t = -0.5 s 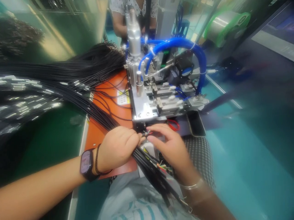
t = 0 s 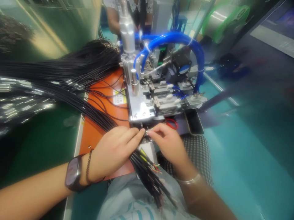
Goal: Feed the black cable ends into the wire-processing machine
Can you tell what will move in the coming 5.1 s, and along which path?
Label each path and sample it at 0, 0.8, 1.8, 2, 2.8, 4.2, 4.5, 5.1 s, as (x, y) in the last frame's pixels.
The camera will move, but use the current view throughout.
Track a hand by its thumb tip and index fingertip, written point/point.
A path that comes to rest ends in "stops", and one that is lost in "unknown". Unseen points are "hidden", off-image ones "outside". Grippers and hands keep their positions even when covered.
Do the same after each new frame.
bundle of black cables: (104, 121) (108, 119) (108, 120) (109, 121) (107, 121) (103, 124) (102, 121) (98, 118)
left hand: (134, 142)/(144, 132) (133, 140)/(147, 134) (133, 141)/(148, 133) (133, 141)/(148, 133) (130, 143)/(134, 140) (137, 145)/(144, 132) (133, 148)/(147, 135) (119, 155)/(128, 148)
right hand: (149, 131)/(150, 136) (151, 135)/(154, 137) (152, 130)/(151, 133) (151, 131)/(151, 134) (150, 130)/(151, 133) (145, 136)/(142, 135) (152, 136)/(153, 135) (150, 167)/(137, 159)

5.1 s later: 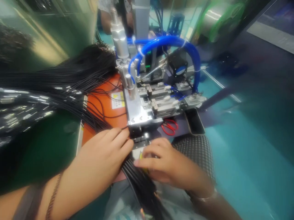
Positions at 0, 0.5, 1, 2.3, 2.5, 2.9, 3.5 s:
bundle of black cables: (96, 123) (90, 134) (91, 131) (99, 131) (99, 127) stops
left hand: (119, 160)/(127, 153) (114, 163)/(125, 164) (123, 169)/(131, 167) (136, 150)/(141, 140) (135, 146)/(138, 139) (135, 145)/(136, 145) (136, 147)/(137, 145)
right hand: (149, 171)/(136, 164) (142, 181)/(137, 184) (152, 157)/(146, 156) (147, 143)/(147, 142) (149, 141)/(148, 142) (148, 139)/(144, 142) (146, 141)/(141, 141)

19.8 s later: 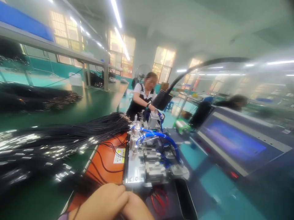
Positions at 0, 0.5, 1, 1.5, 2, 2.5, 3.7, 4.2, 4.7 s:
bundle of black cables: (87, 183) (90, 187) (89, 195) (89, 196) (93, 193) (94, 195) (94, 194) (95, 193) (93, 199)
left hand: (119, 209)/(122, 205) (122, 204)/(124, 211) (124, 211)/(128, 211) (121, 219)/(128, 216) (125, 207)/(123, 212) (122, 212)/(123, 218) (122, 212)/(125, 214) (124, 212)/(125, 215) outside/(138, 198)
right hand: (119, 203)/(119, 203) (137, 210)/(129, 205) (127, 210)/(121, 212) (140, 207)/(138, 204) (138, 205)/(137, 203) (138, 199)/(135, 204) (139, 203)/(139, 203) (138, 204)/(136, 210) (141, 196)/(140, 199)

